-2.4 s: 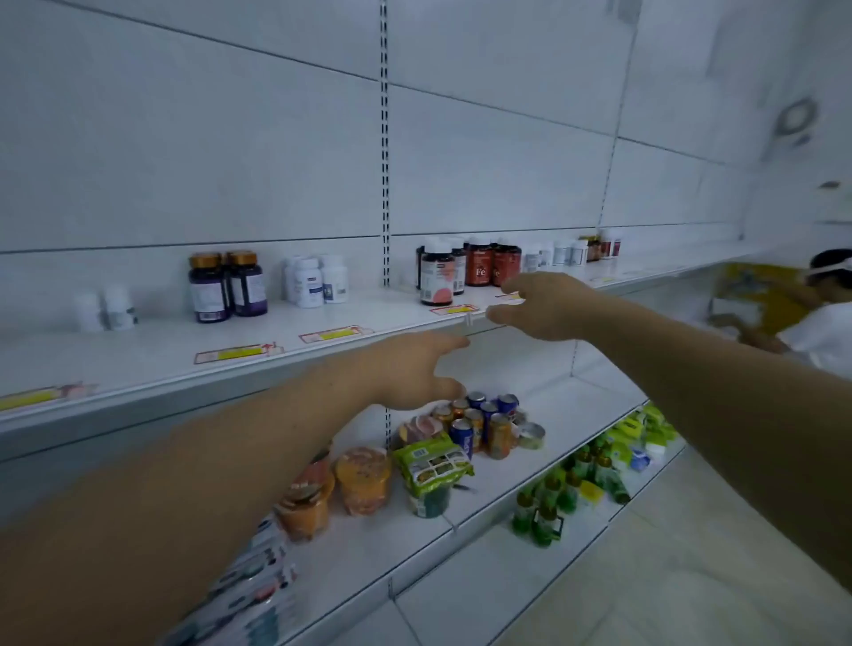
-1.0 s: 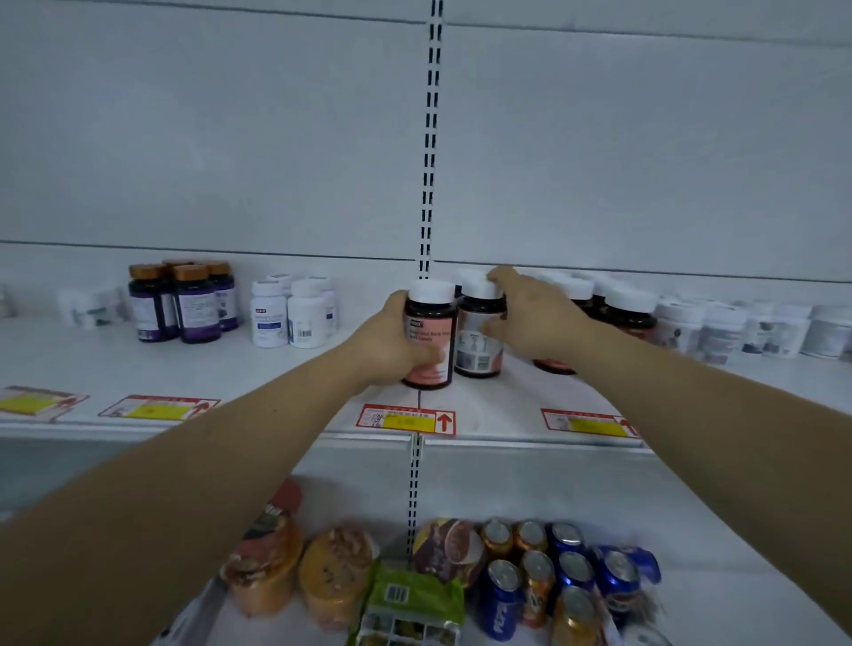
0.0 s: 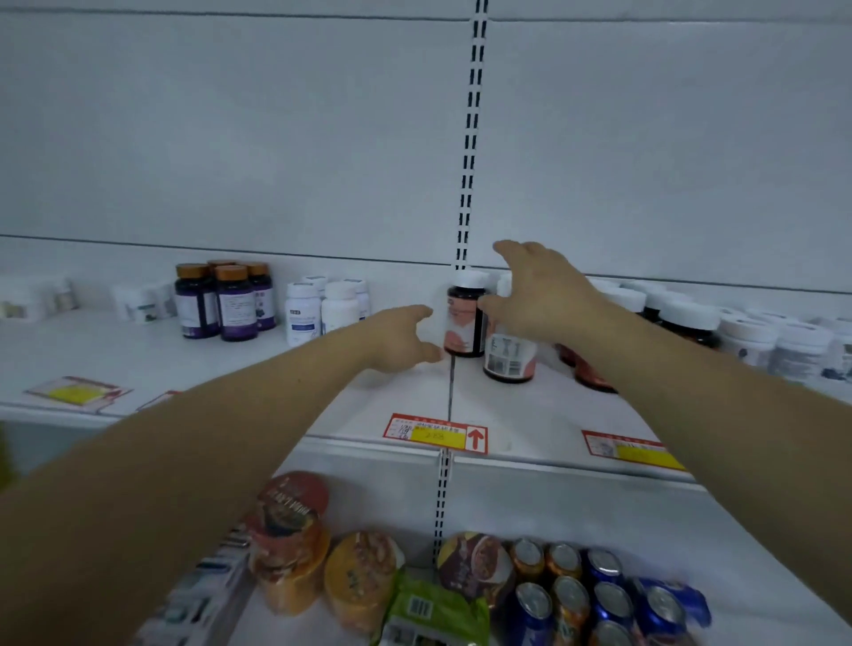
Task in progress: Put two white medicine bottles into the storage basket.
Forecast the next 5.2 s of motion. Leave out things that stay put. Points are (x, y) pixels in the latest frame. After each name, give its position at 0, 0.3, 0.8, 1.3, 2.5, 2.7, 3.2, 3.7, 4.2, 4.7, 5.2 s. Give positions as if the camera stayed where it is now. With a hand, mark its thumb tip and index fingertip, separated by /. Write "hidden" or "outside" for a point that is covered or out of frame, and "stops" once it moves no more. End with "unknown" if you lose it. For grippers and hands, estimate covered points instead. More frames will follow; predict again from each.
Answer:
white medicine bottle with blue stripe: (302, 314) (302, 314) (306, 314) (308, 288) (285, 282) (285, 280) (283, 287) (275, 284) (278, 288) (296, 329) (291, 332)
white medicine bottle with blue picture label: (339, 312) (339, 312) (339, 315) (360, 287) (354, 285) (346, 283) (352, 284) (350, 288) (349, 291) (345, 301) (340, 341)
left hand: (445, 348)/(427, 303) (333, 380)/(328, 338) (297, 337)/(287, 274) (294, 291)/(300, 273) (263, 259)/(293, 271) (268, 265)/(287, 270) (265, 264)/(292, 271) (258, 270)/(285, 272) (258, 258)/(291, 272) (297, 326)/(294, 281) (325, 258)/(325, 257)
right hand: (477, 294)/(494, 241) (373, 310)/(389, 261) (328, 303)/(344, 282) (367, 271)/(360, 245) (348, 257)/(339, 252) (331, 261)/(330, 251) (354, 255)/(330, 263) (344, 257)/(326, 266) (351, 251)/(330, 266) (331, 285)/(342, 256) (306, 313)/(321, 301)

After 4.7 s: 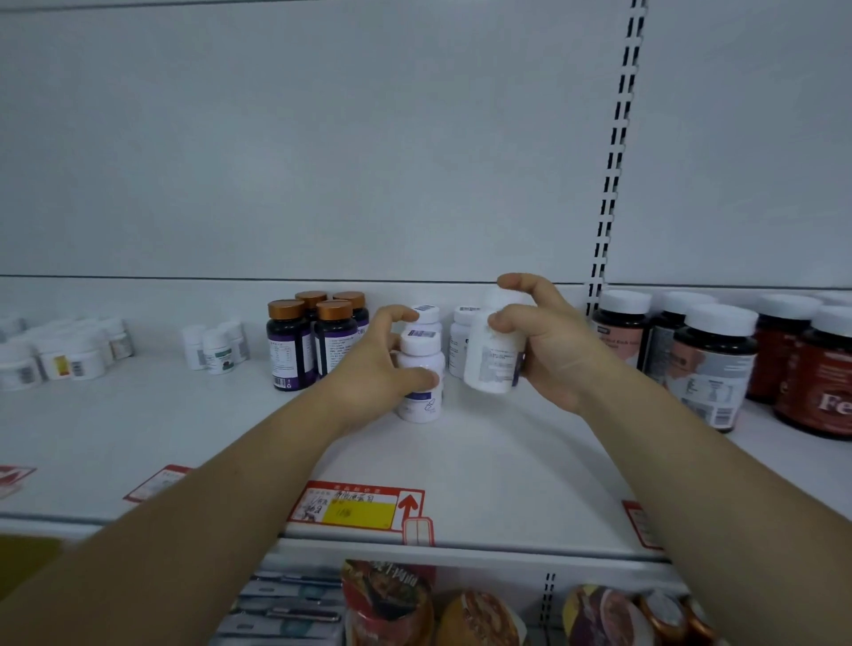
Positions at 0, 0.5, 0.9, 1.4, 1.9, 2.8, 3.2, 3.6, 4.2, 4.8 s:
white medicine bottle with blue picture label: (495, 342) (495, 393) stops
white medicine bottle with blue stripe: (425, 333) (426, 330) (426, 327) (408, 274) (386, 293) (446, 284) (445, 282) (439, 284) (406, 307) (388, 335)
white medicine bottle with blue stripe: (463, 341) (463, 341) (463, 341) (466, 339) (484, 246) (556, 294) (548, 292) (549, 303) (555, 320) (528, 281)
left hand: (437, 376)/(426, 319) (451, 287)/(440, 284) (438, 295)/(439, 288) (403, 232)/(407, 224) (386, 222)/(393, 234) (432, 248)/(478, 264) (435, 250)/(478, 260) (426, 239)/(471, 268) (404, 263)/(439, 287) (376, 289)/(408, 284)
right hand: (485, 325)/(492, 286) (457, 362)/(466, 344) (454, 348)/(467, 342) (461, 301)/(476, 294) (496, 209)/(472, 192) (560, 242)/(528, 229) (558, 231)/(538, 222) (557, 240)/(528, 224) (532, 260)/(520, 253) (539, 230)/(529, 219)

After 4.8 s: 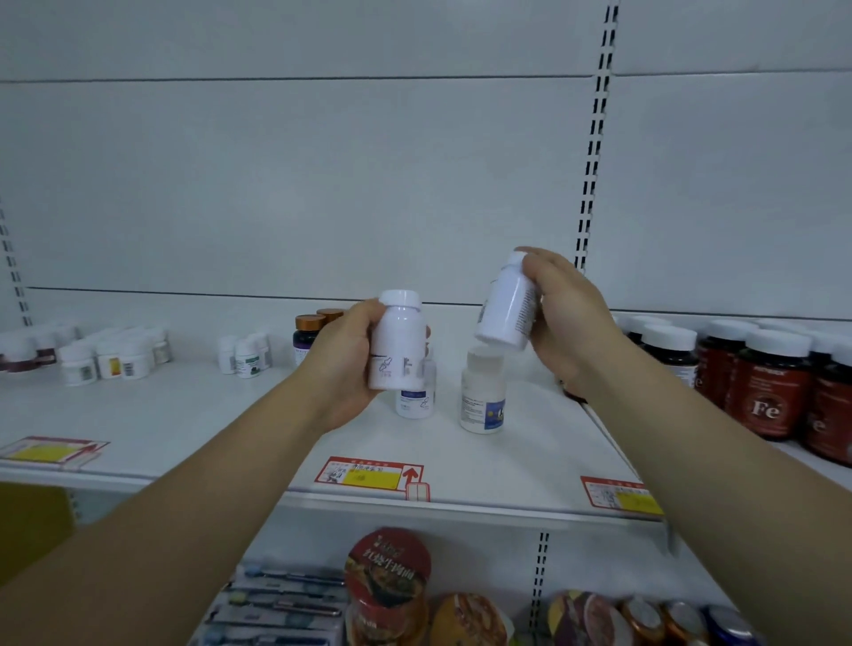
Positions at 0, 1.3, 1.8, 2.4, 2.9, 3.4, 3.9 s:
white medicine bottle with blue picture label: (483, 392) (483, 392) (503, 383) (422, 324) (183, 383) outside (80, 585)
white medicine bottle with blue stripe: (398, 341) (407, 384) (433, 378) (345, 344) (58, 423) outside outside
white medicine bottle with blue stripe: (510, 302) (489, 354) (483, 359) (483, 359) (483, 359) hidden hidden
left hand: (390, 305)/(414, 302) (414, 355)/(415, 336) (447, 350)/(443, 342) (326, 313)/(377, 321) (26, 394)/(73, 392) outside outside
right hand: (517, 263)/(509, 254) (474, 331)/(482, 334) (491, 363)/(497, 333) (434, 276)/(400, 294) (192, 343)/(156, 359) outside (56, 567)/(72, 554)

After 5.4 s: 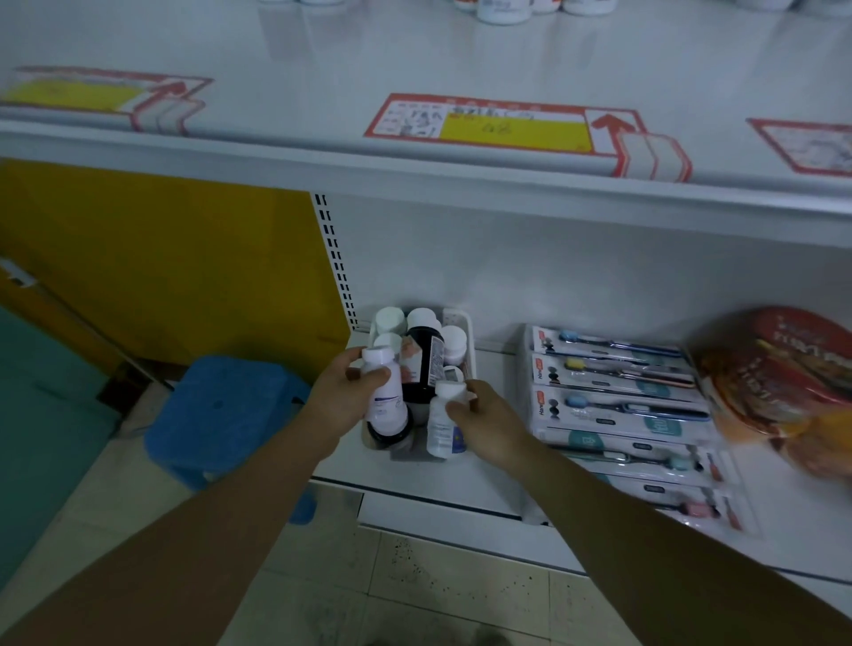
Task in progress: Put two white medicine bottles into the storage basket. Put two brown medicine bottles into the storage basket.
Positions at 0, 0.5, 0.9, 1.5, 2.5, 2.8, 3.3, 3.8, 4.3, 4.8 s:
white medicine bottle with blue stripe: (382, 381) (392, 383) (395, 370) (466, 330) (457, 339) (462, 337) hidden hidden hidden hidden
left hand: (386, 368)/(378, 352) (396, 373)/(389, 358) (395, 365)/(394, 344) (424, 415)/(393, 356) (425, 436)/(389, 371) (427, 402)/(397, 342) (619, 420)/(587, 328) outside unknown
right hand: (449, 402)/(453, 389) (444, 409)/(455, 375) (440, 396)/(452, 367) (468, 295)/(477, 284) (454, 352)/(475, 310) (466, 339)/(482, 301) (651, 365)/(665, 297) outside unknown

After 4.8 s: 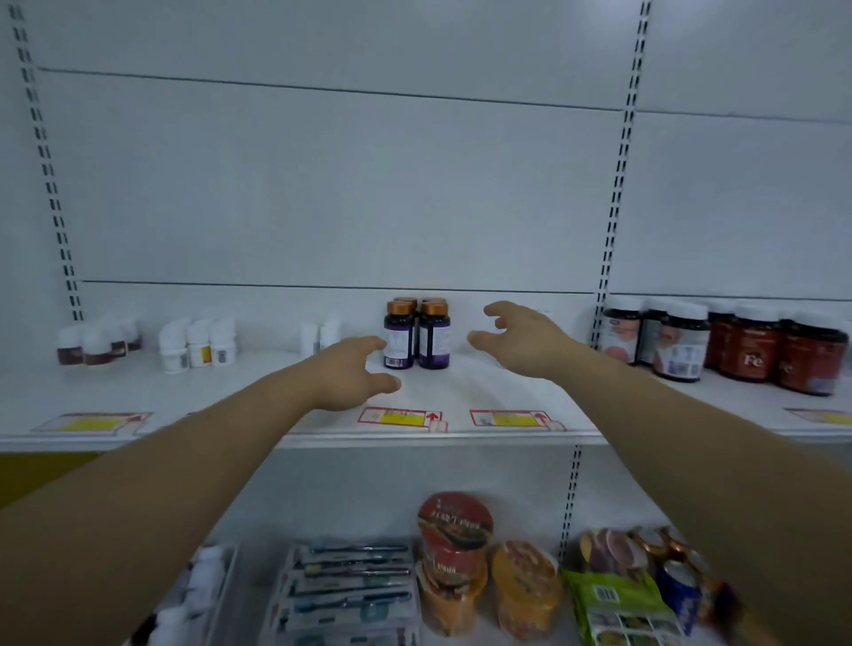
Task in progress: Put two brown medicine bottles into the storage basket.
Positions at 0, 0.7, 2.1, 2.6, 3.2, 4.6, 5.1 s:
brown medicine bottle with purple label and gold cap: (398, 336) (396, 335) (397, 308) (395, 311) (391, 314) (399, 321) (408, 345)
brown medicine bottle with purple label and gold cap: (434, 336) (435, 330) (451, 316) (449, 315) (446, 318) (445, 323) (445, 336)
left hand: (403, 379)/(386, 338) (405, 335)/(390, 315) (406, 305)/(410, 299) (399, 302)/(409, 303) (386, 294)/(405, 302) (399, 315)/(386, 278) (414, 345)/(413, 308)
right hand: (467, 331)/(483, 306) (432, 309)/(438, 292) (438, 300)/(430, 293) (436, 296)/(430, 291) (440, 293)/(429, 297) (444, 307)/(450, 287) (440, 327)/(439, 293)

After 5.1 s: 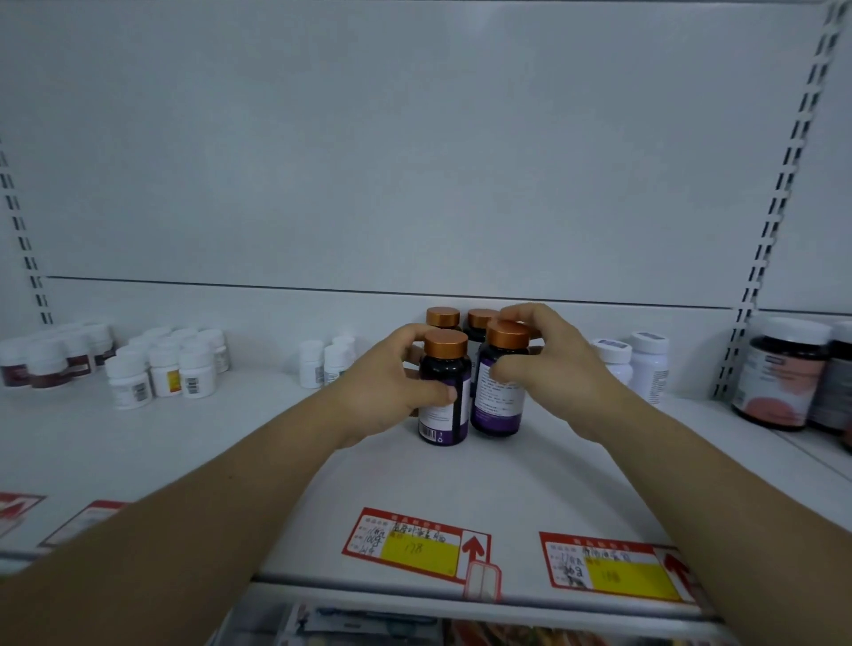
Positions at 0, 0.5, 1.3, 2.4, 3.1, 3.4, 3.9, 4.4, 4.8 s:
brown medicine bottle with purple label and gold cap: (442, 352) (442, 352) (446, 349) (425, 269) (395, 276) (413, 287) (349, 356) outside outside
brown medicine bottle with purple label and gold cap: (481, 353) (481, 353) (483, 347) (530, 269) (525, 270) (514, 283) (459, 330) outside outside
left hand: (452, 391)/(453, 333) (430, 292)/(420, 282) (448, 323)/(444, 302) (426, 270)/(409, 210) (361, 253)/(423, 254) (424, 314)/(420, 236) (359, 363)/(336, 275) outside/(125, 641) outside
right hand: (493, 365)/(494, 312) (495, 277)/(509, 256) (472, 312)/(479, 302) (528, 255)/(548, 197) (529, 253)/(516, 234) (540, 251)/(514, 239) (428, 328)/(451, 241) outside/(230, 640) outside/(147, 639)

